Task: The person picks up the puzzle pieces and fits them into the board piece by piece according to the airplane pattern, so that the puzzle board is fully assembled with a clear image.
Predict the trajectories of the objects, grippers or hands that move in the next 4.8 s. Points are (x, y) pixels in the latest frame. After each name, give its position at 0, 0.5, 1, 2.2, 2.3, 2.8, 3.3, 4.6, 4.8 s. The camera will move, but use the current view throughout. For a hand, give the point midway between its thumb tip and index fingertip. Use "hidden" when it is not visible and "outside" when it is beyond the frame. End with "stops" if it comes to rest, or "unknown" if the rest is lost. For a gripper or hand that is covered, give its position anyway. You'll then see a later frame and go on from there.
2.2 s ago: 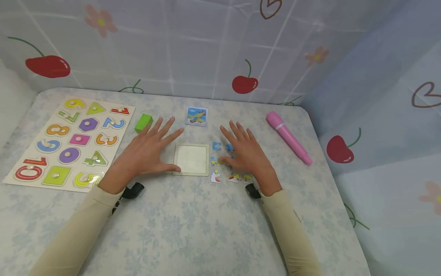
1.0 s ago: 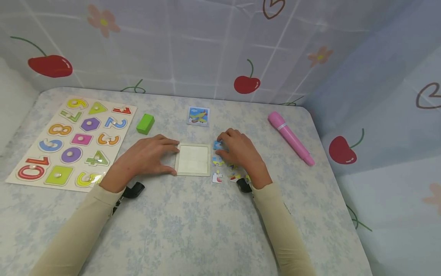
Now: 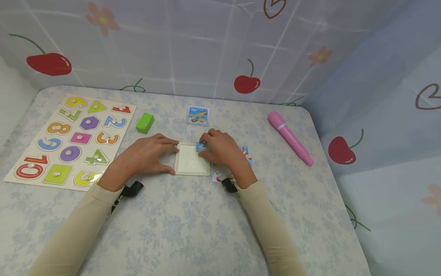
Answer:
blue sky corner puzzle piece: (201, 147) (191, 150) (184, 150) stops
right hand: (202, 150) (192, 152) (185, 153) (200, 150) (205, 150) (223, 148) (230, 149) stops

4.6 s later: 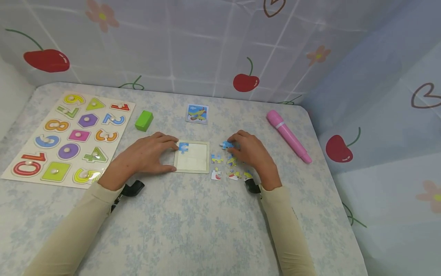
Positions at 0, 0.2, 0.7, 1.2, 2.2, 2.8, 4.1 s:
blue sky edge puzzle piece with a red spot: (227, 145) (223, 144) (214, 142) (206, 144) (194, 147) stops
right hand: (231, 147) (227, 146) (217, 143) (209, 145) (196, 149) (195, 148) (222, 143)

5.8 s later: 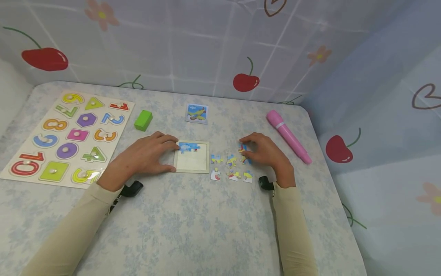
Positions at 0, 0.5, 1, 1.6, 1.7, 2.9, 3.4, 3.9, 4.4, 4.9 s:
blue corner puzzle piece with red airplane tail: (244, 148) (243, 149) (243, 148) (239, 148) (238, 148) (221, 148) (213, 145) (208, 147) (205, 147) (203, 148)
right hand: (244, 148) (244, 150) (243, 150) (238, 150) (238, 150) (221, 150) (214, 148) (208, 150) (205, 150) (203, 151)

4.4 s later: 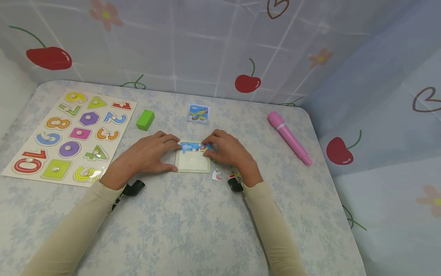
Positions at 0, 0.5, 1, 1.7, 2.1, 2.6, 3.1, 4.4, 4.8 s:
puzzle piece with cloud and yellow wing tip: (217, 159) (217, 159) (217, 159) (217, 159) (217, 159) (218, 159) (216, 157) (196, 153) (191, 154)
right hand: (206, 151) (204, 151) (205, 151) (215, 152) (218, 157) (219, 160) (218, 159) (198, 155) (193, 156)

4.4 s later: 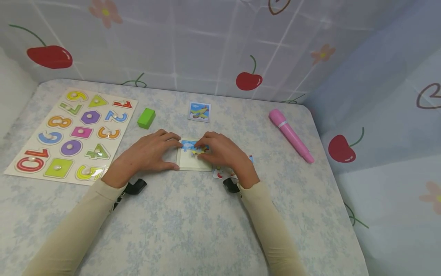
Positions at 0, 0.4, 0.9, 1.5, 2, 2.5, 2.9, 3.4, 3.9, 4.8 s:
puzzle piece with cloud and yellow wing tip: (197, 152) (192, 153) (187, 153) stops
right hand: (199, 153) (195, 155) (189, 155) (188, 155) (188, 156) (200, 153) (211, 154) (222, 153) (231, 155) (233, 160)

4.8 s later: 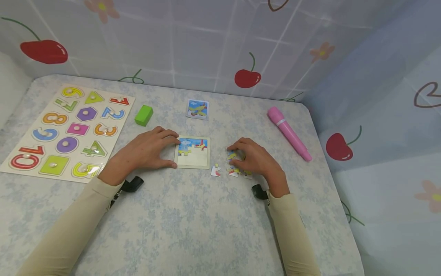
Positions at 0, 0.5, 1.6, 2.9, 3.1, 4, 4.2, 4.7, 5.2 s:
puzzle piece with yellow airplane body: (233, 156) (233, 156) (224, 153) (202, 151) (198, 151) (193, 152) stops
right hand: (232, 158) (232, 158) (223, 156) (201, 153) (198, 154) (193, 154) stops

